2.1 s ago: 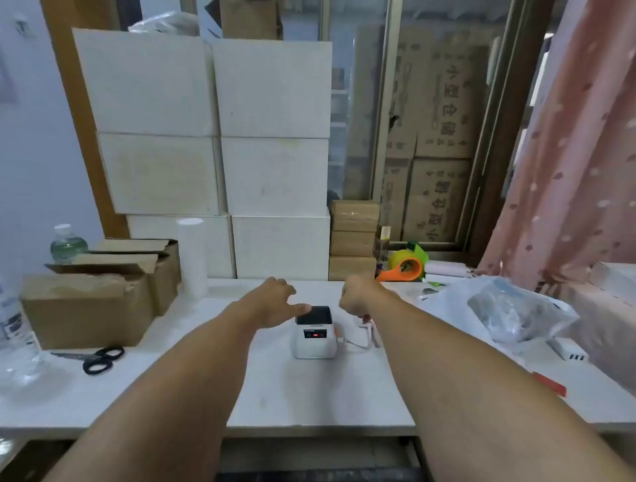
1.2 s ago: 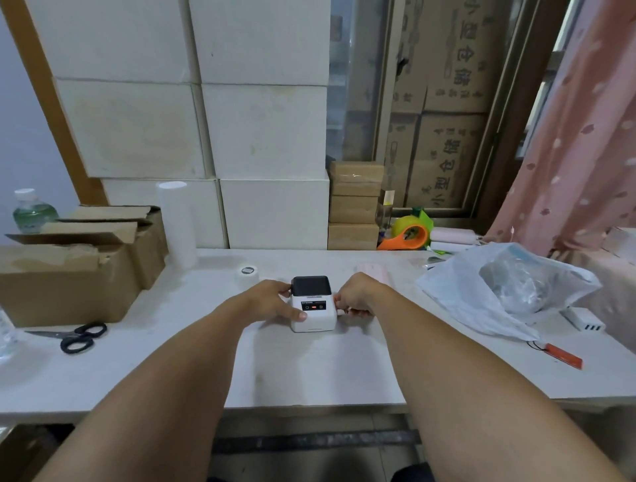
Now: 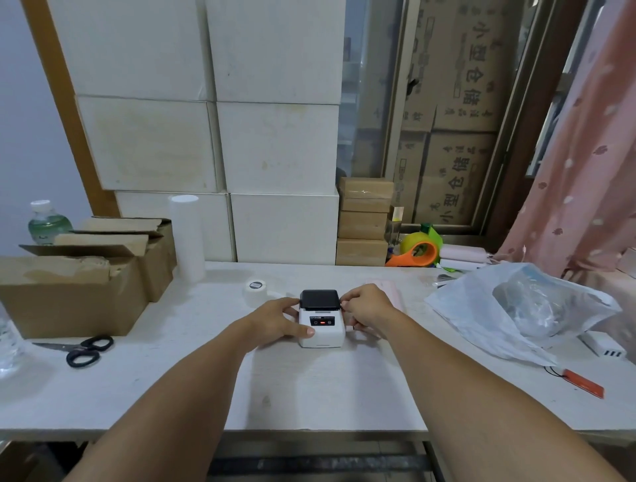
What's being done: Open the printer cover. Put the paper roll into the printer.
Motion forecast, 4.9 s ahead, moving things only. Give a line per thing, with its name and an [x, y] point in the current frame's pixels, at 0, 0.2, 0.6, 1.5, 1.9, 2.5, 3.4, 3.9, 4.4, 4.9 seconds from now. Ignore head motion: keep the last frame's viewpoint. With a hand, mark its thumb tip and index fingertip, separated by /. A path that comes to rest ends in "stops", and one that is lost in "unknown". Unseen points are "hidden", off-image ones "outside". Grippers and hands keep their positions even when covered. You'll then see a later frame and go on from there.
small white empty roll core: hidden hidden hidden hidden hidden [312, 295] [425, 302] [433, 322] hidden hidden
left hand: [314, 332]/[310, 310] [312, 331]/[312, 307] [287, 311]/[304, 296] [299, 302]/[298, 296] [310, 315]/[305, 298] [311, 312]/[305, 296] [312, 316]/[304, 299] [311, 312]/[303, 298] [311, 314]/[298, 307] [260, 299]/[245, 289]
right hand: [352, 304]/[341, 303] [358, 305]/[342, 301] [353, 295]/[342, 288] [323, 309]/[320, 309] [330, 312]/[334, 312] [318, 298]/[318, 298] [408, 302]/[416, 304] [428, 323]/[432, 323] [424, 313]/[439, 308] [387, 267]/[389, 271]

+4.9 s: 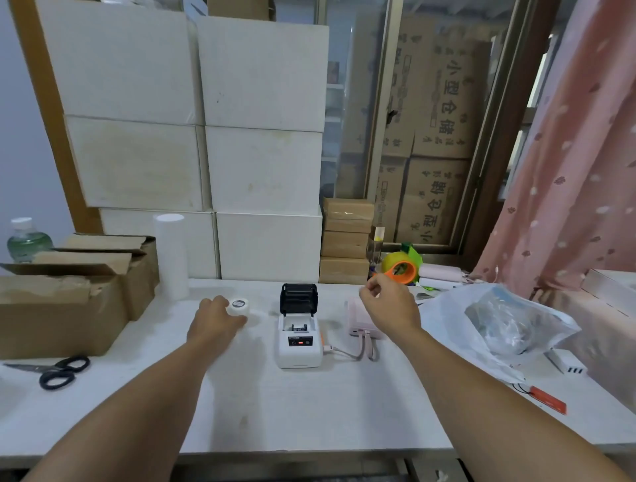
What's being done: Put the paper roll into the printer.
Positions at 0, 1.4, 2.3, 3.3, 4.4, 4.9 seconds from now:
small white paper roll: [238, 308] [232, 298] [292, 266] [308, 262] [306, 285] [310, 303]
left hand: [242, 319]/[227, 308] [243, 301]/[229, 288] [293, 263]/[287, 252] [297, 248]/[295, 258] [297, 276]/[297, 281] [272, 313]/[266, 324]
right hand: [365, 288]/[367, 292] [373, 292]/[370, 298] [301, 260]/[299, 271] [305, 262]/[307, 260] [310, 281]/[313, 289] [312, 304]/[316, 307]

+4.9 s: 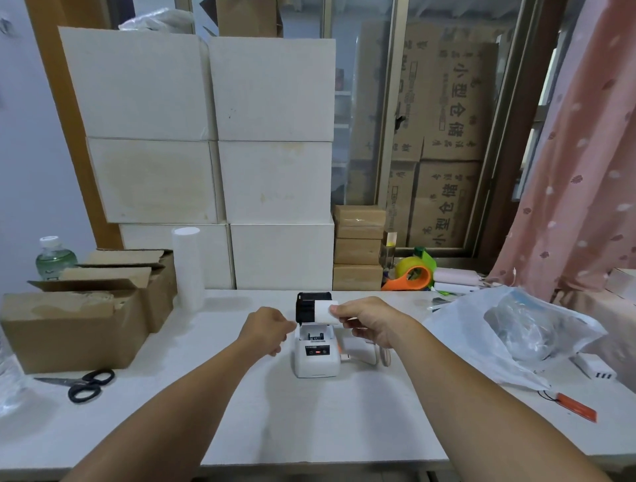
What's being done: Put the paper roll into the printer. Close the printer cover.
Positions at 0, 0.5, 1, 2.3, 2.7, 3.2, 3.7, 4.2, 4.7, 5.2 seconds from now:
small white paper roll: [326, 311] [326, 326] [316, 331] [318, 333] [318, 333] [318, 333] [317, 333] [317, 333] hidden hidden
left hand: [289, 323]/[283, 333] [311, 332]/[296, 337] [301, 338]/[299, 339] [315, 324]/[301, 329] [312, 322]/[297, 317] [303, 325]/[311, 321] [289, 305]/[292, 292] [291, 298]/[300, 310] [303, 326]/[300, 321] [303, 328]/[297, 327]
right hand: [329, 312]/[333, 316] [328, 325]/[335, 327] [319, 333]/[326, 335] [318, 336]/[327, 335] [321, 334]/[328, 328] [329, 330]/[327, 329] [338, 289]/[334, 287] [343, 301]/[335, 310] [331, 326]/[336, 332] [331, 328]/[336, 335]

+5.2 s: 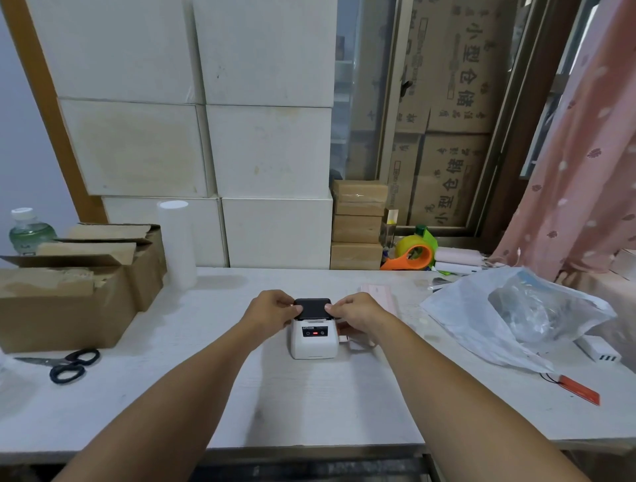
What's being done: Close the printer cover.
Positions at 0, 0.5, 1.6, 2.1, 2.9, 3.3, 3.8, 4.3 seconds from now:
right hand: [328, 308]/[333, 315] [323, 309]/[331, 317] [323, 334]/[331, 319] stops

